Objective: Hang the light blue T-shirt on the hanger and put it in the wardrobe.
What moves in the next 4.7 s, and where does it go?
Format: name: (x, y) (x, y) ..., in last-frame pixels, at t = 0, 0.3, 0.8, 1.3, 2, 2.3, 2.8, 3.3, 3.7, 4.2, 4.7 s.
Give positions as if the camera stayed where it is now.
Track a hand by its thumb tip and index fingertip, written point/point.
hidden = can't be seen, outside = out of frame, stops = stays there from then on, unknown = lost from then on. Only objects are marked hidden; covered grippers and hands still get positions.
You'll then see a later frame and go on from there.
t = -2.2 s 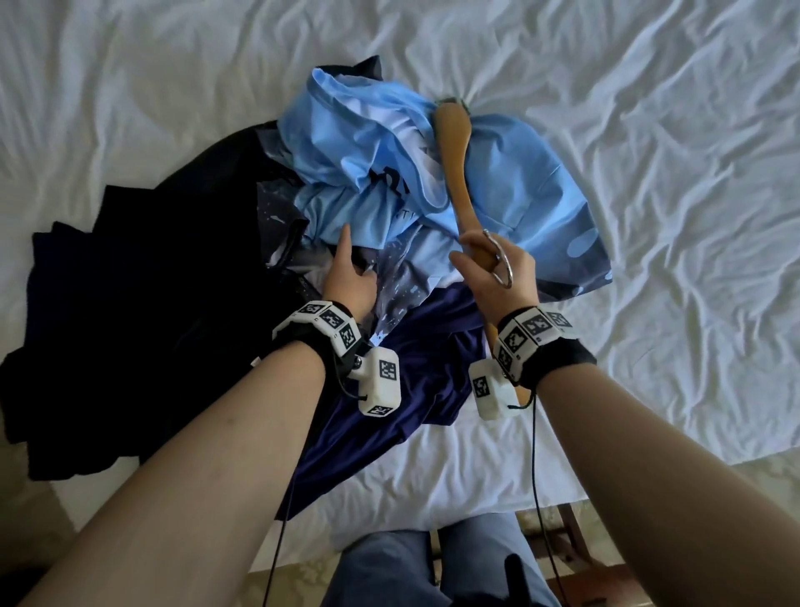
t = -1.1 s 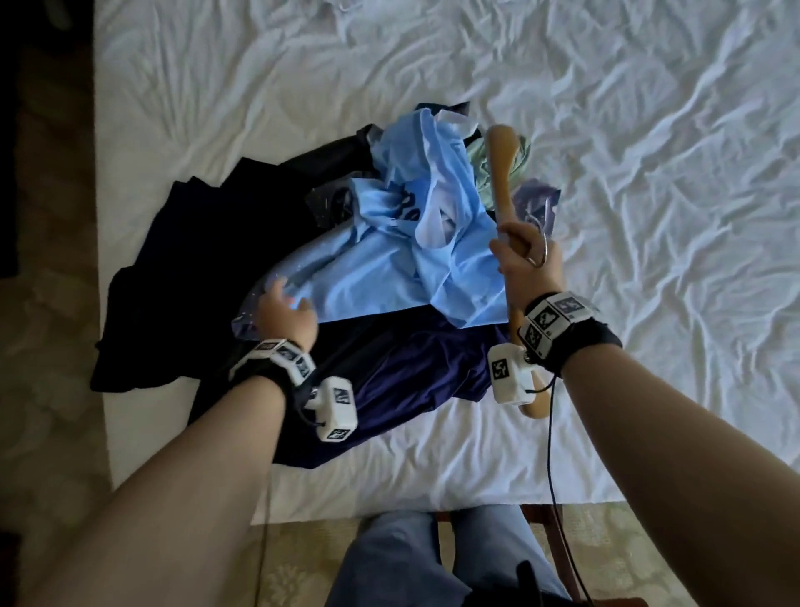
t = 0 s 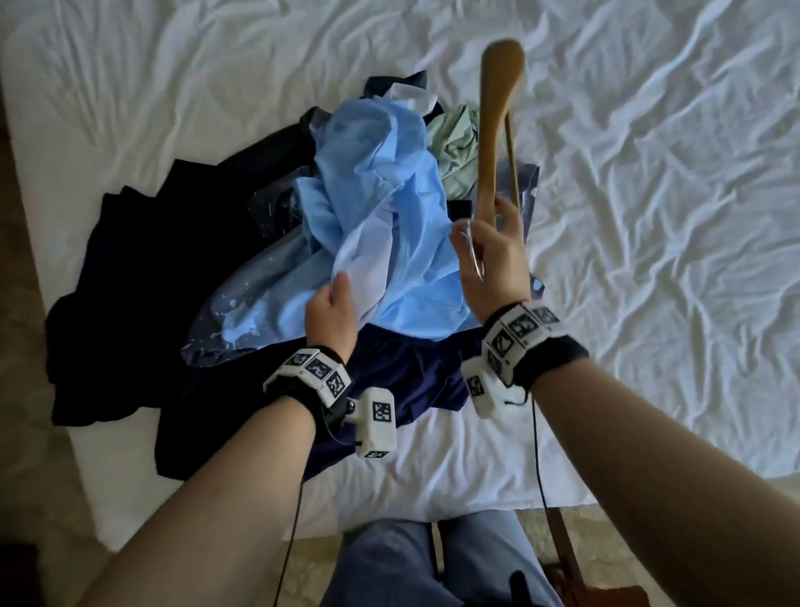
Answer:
light blue T-shirt: (369, 238) (351, 242) (351, 247) (253, 168) hidden hidden hidden hidden (255, 315) hidden hidden
wooden hanger with metal hook: (490, 213) (444, 154) (414, 130) outside hidden hidden hidden (742, 254) outside hidden hidden
left hand: (338, 269)/(350, 288) (329, 253)/(325, 289) (289, 268)/(295, 258) (43, 92)/(54, 50) unknown
right hand: (456, 237)/(450, 238) (420, 199)/(413, 178) (397, 162)/(397, 158) outside unknown

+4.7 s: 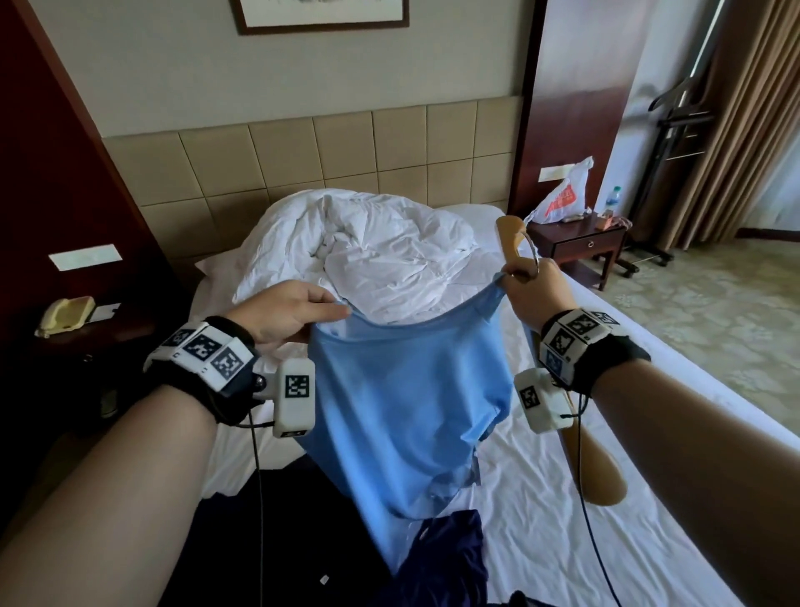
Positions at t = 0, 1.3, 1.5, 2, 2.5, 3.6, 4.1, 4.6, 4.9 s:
light blue T-shirt: (406, 407) (463, 454) (472, 439) (460, 481) (454, 450) (408, 435) (417, 422) (422, 418) (421, 416)
wooden hanger with metal hook: (535, 307) (556, 348) (553, 341) (548, 227) (581, 124) (467, 300) (474, 315) stops
left hand: (348, 310)/(343, 319) (360, 362)/(352, 381) (360, 322)/(371, 336) (412, 316)/(410, 329) (382, 256)/(382, 277) (234, 253)/(239, 247) (241, 271)/(253, 273) (244, 285)/(258, 267) (251, 280)/(258, 274)
right hand: (500, 280)/(494, 285) (524, 342)/(521, 342) (526, 331)/(516, 329) (541, 227)/(553, 191) (595, 93)/(604, 48) (458, 288)/(440, 273) (474, 301)/(455, 292) (477, 306)/(460, 298) (461, 313)/(450, 299)

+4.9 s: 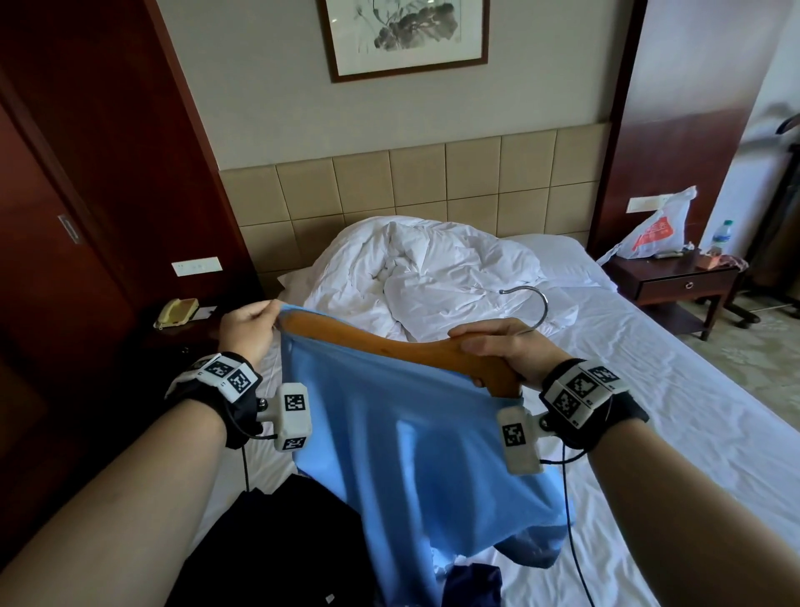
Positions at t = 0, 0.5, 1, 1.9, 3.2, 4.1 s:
light blue T-shirt: (419, 451) (438, 468) (438, 482) (410, 446) (429, 439) (470, 402)
wooden hanger with metal hook: (469, 357) (452, 365) (442, 340) (423, 277) (443, 294) (504, 207)
left hand: (276, 300)/(284, 295) (332, 305)/(334, 305) (366, 306)/(369, 306) (385, 305)/(369, 322) (353, 325)/(353, 338) (346, 273)/(316, 261)
right hand: (456, 351)/(448, 335) (430, 375)/(418, 356) (426, 349)/(411, 330) (490, 324)/(498, 284) (459, 321)/(479, 269) (515, 236)/(546, 177)

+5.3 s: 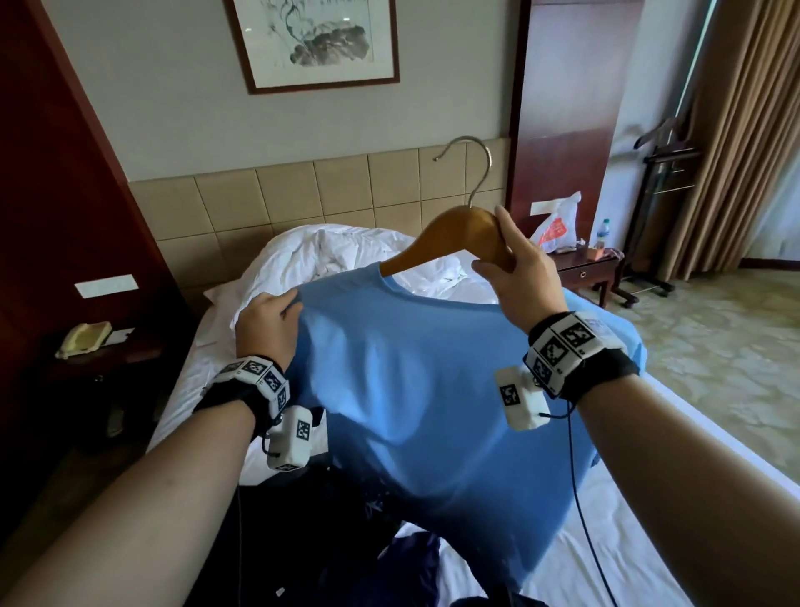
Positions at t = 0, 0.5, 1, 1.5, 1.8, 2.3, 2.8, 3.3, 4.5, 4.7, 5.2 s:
light blue T-shirt: (444, 407) (442, 407) (425, 403) (400, 390) (401, 399) (405, 420) (374, 437) (333, 431) (344, 438) (333, 446) (330, 476)
wooden hanger with metal hook: (465, 234) (461, 227) (434, 244) (424, 214) (413, 225) (385, 248) (333, 280) (298, 267) (319, 275) (316, 286) (330, 343)
left hand: (296, 308)/(293, 294) (296, 305)/(294, 291) (259, 285)/(266, 291) (244, 304)/(247, 299) (262, 294)/(267, 320) (324, 275)/(305, 255) (330, 270)/(315, 239) (294, 257)/(277, 224) (303, 277)/(286, 253) (270, 312)/(250, 284) (285, 387)/(267, 345)
right hand: (475, 261)/(498, 205) (476, 254)/(494, 202) (453, 271)/(460, 214) (445, 242)/(453, 183) (434, 253)/(443, 196) (406, 276)/(414, 216) (443, 287)/(438, 268) (436, 300)/(431, 303) (350, 297)/(354, 246) (348, 308)/(354, 258) (355, 370)/(363, 321)

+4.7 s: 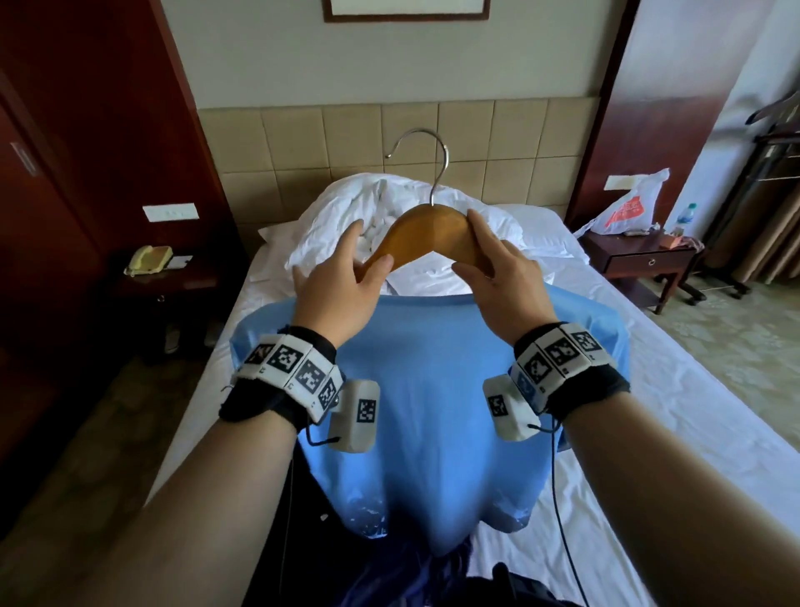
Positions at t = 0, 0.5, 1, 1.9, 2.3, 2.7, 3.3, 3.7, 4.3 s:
light blue T-shirt: (431, 400) (425, 429) (479, 456) (337, 521) outside outside hidden hidden hidden
wooden hanger with metal hook: (431, 232) (436, 295) (462, 335) (297, 382) outside outside hidden hidden hidden
left hand: (382, 253)/(360, 222) (388, 334)/(368, 288) (417, 389)/(392, 332) (261, 439)/(229, 382) outside outside unknown
right hand: (461, 260)/(476, 206) (459, 327)/(471, 277) (488, 362)/(499, 308) (336, 402)/(337, 343) (58, 474)/(56, 393) outside unknown

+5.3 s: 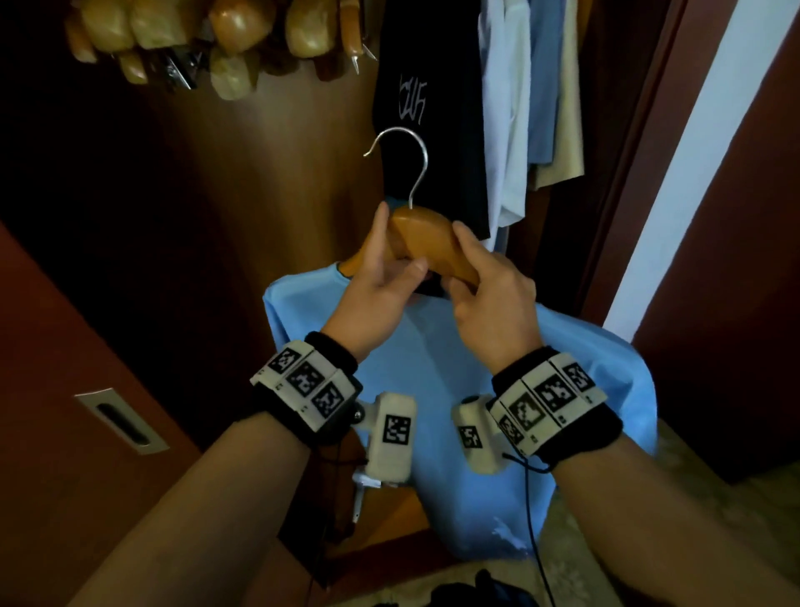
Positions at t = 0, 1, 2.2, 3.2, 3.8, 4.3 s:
light blue T-shirt: (444, 400) (406, 367) (425, 286) (407, 201) (425, 193) (431, 186)
wooden hanger with metal hook: (419, 238) (397, 150) outside outside outside outside
thin wooden hanger with clips: (351, 25) (351, 25) (351, 25) (351, 25) outside outside
left hand: (421, 260)/(378, 208) (419, 180)/(384, 104) (384, 22)/outside (358, 38)/outside (378, 18)/outside outside
right hand: (449, 278)/(458, 217) (430, 310)/(468, 246) (445, 173)/(481, 92) outside outside outside

